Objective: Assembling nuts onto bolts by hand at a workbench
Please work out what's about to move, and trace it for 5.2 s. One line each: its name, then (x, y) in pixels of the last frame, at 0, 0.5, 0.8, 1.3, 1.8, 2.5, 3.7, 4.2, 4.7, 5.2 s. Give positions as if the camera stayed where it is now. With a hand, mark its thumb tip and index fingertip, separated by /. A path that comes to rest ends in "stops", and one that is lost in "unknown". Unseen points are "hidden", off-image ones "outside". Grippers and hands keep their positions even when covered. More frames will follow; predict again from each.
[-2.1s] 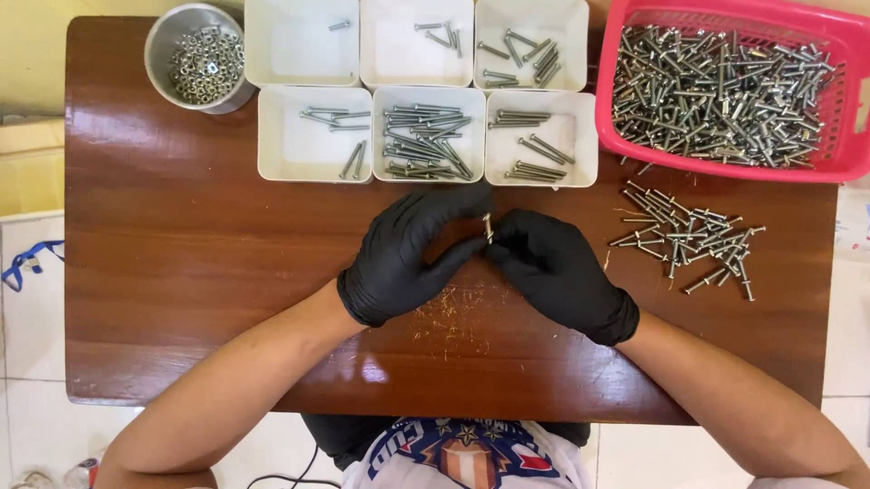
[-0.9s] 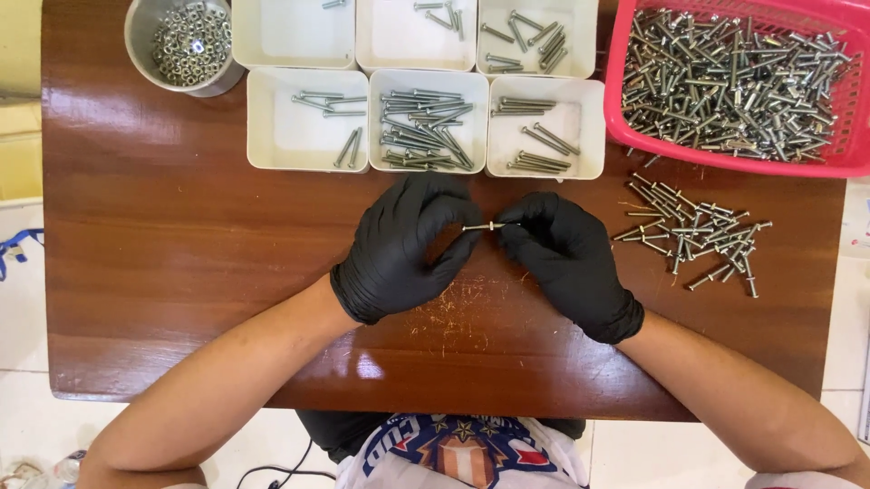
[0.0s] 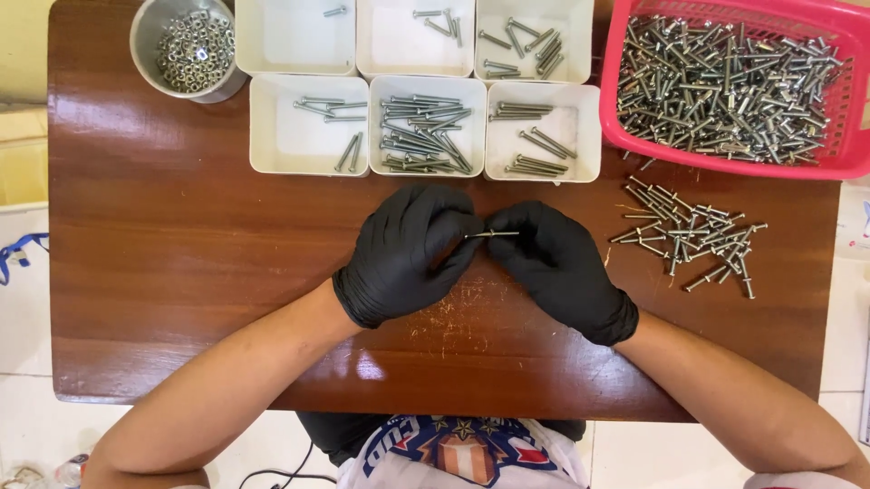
left hand: (480, 226)/(482, 219) (473, 235)/(475, 233) (475, 228)/(470, 225) (479, 237)/(471, 238) (476, 236)/(473, 233) (473, 237)/(473, 234) (471, 228)/(473, 222) (477, 226)/(476, 212) stops
right hand: (495, 236)/(496, 222) (503, 222)/(493, 229) (492, 242)/(493, 229) (492, 238)/(496, 232) (497, 232)/(496, 239) (509, 218)/(494, 243) (495, 233)/(490, 225) (499, 241)/(493, 227) (499, 228)/(492, 242) (499, 241)/(505, 181)

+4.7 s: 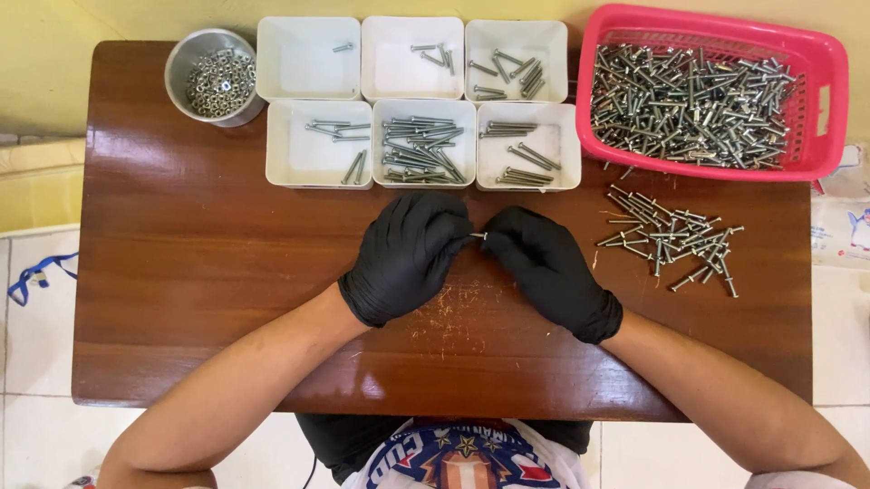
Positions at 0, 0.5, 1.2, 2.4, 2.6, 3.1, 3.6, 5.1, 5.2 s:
right hand: (490, 229)/(484, 243) (491, 241)/(494, 187) (484, 240)/(494, 208) (495, 228)/(492, 244) (507, 224)/(496, 243) (495, 239)/(492, 227) (506, 222)/(485, 238) (493, 237)/(504, 235) (492, 236)/(503, 239)

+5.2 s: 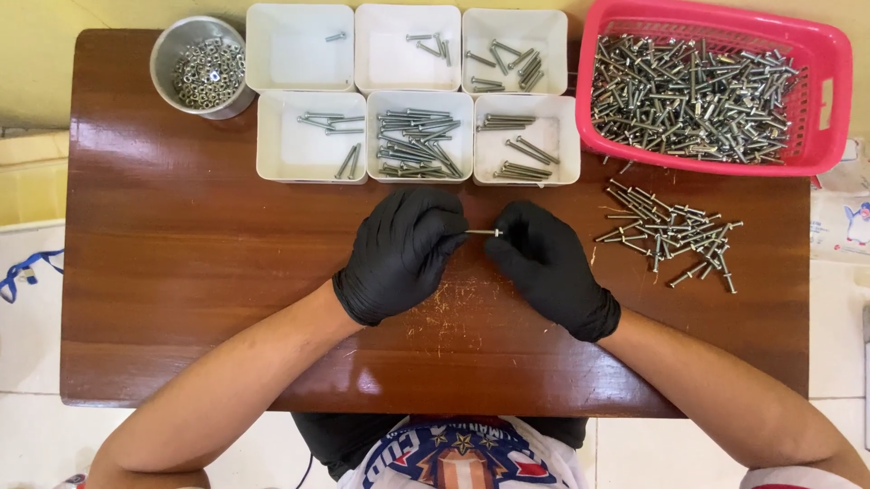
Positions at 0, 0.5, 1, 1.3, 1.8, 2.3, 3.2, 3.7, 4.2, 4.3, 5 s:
left hand: (471, 234)/(475, 210) (464, 226)/(468, 220) (461, 227)/(464, 222) (460, 223)/(464, 219) (461, 223)/(465, 219) (459, 222)/(465, 218) (459, 223)/(459, 223) (464, 221)/(463, 213) stops
right hand: (490, 232)/(501, 236) (482, 245)/(489, 217) (498, 223)/(486, 234) (496, 224)/(489, 228) (489, 230)/(486, 218) (495, 228)/(492, 230) (485, 237)/(496, 217) (496, 226)/(494, 214) (499, 224)/(497, 209) (500, 222)/(499, 209) (503, 217)/(499, 205)

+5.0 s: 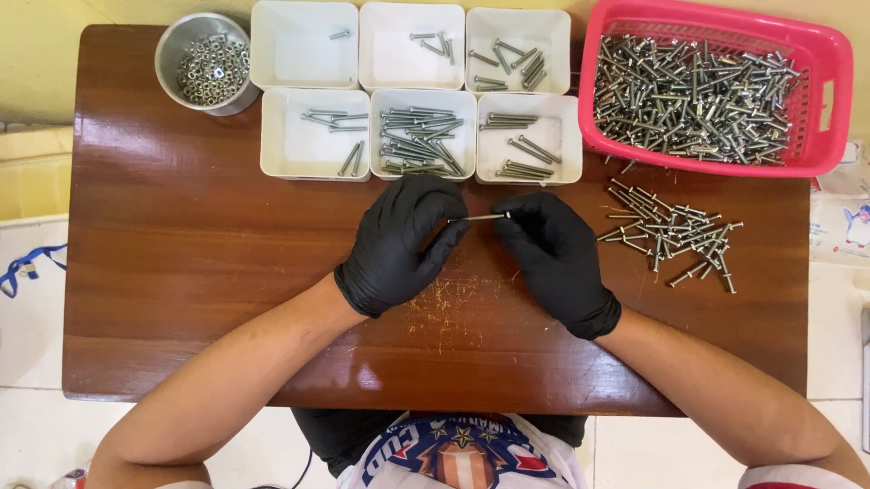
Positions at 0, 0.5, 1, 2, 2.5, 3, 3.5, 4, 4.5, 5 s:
long silver bolt: (478, 217) (469, 211) (487, 251) (491, 245) (476, 221) (479, 219) (485, 229) (481, 244) (481, 243) (470, 242)
small steel nut: (507, 215) (496, 218) (349, 99) hidden hidden hidden hidden hidden hidden hidden
very short bluish bolt: (341, 34) (341, 34) (341, 34) (377, 46) (404, 55) (496, 212) (492, 228) (495, 235) (495, 234) hidden
left hand: (465, 218)/(467, 212) (465, 214)/(465, 208) (476, 260)/(483, 259) (477, 251)/(481, 241) (472, 232)/(479, 230) (474, 224)/(485, 220) (478, 230)/(485, 229) (474, 232)/(482, 238) (476, 233)/(482, 236) (471, 228)/(463, 253)
right hand: (505, 215)/(501, 202) (501, 224)/(499, 211) (357, 109)/(358, 100) (319, 16)/(325, 17) (399, 65)/(421, 57) (510, 218)/(507, 196) (499, 227)/(496, 215) (499, 232)/(495, 230) (495, 236)/(491, 230) (373, 73)/(378, 73)

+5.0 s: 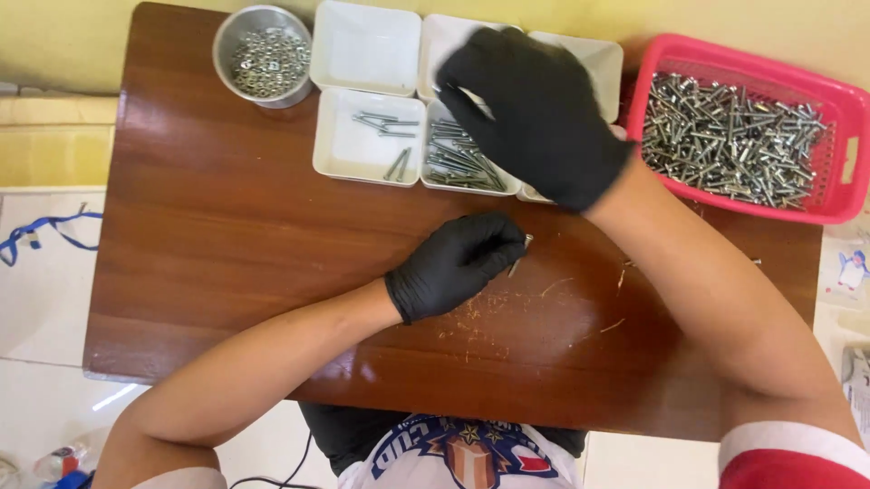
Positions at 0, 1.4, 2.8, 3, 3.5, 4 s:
short silver bolt: hidden (527, 250) (500, 61) (510, 62) (481, 59) (481, 59)
left hand: (522, 242)/(510, 265) (522, 241)/(525, 243) (514, 251)/(513, 261) (514, 252)/(513, 262) (514, 246)/(512, 258) (521, 242)/(521, 241)
right hand: (448, 84)/(453, 85) (537, 242)/(534, 240) (513, 90)/(528, 90) (501, 48)/(506, 59) (543, 70)/(550, 76) (544, 247)/(537, 244)

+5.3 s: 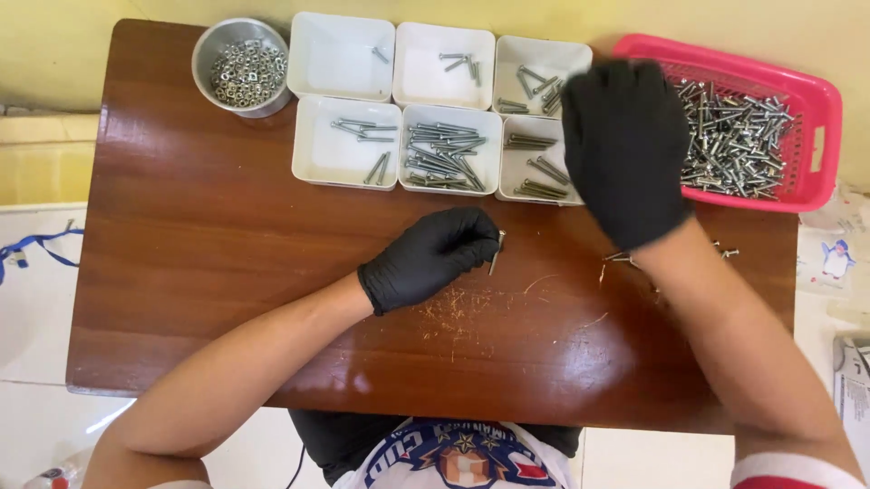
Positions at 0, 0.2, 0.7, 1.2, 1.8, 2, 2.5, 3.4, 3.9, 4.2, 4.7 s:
medium silver bolt: (377, 139) (377, 139) (433, 176) (504, 222) (505, 235) (505, 236) (504, 237) (507, 234) (424, 176) (370, 139) (370, 139)
left hand: (494, 245)/(491, 259) (489, 244)/(488, 257) (494, 247)/(485, 262) (494, 233)/(500, 227) (494, 231)/(496, 238) (495, 233)/(494, 241) (493, 232)/(493, 241) (493, 233)/(496, 238) (483, 242)/(484, 252) (487, 240)/(484, 256) (492, 239)/(489, 257)
right hand: (572, 89)/(590, 105) (530, 51)/(544, 56) (396, 128)/(375, 140) (506, 224)/(508, 213) (511, 234)/(511, 232) (511, 235)/(510, 235) (510, 235)/(508, 236) (512, 234)/(514, 230) (404, 128)/(388, 143) (441, 113)/(468, 127) (483, 158)/(475, 154)

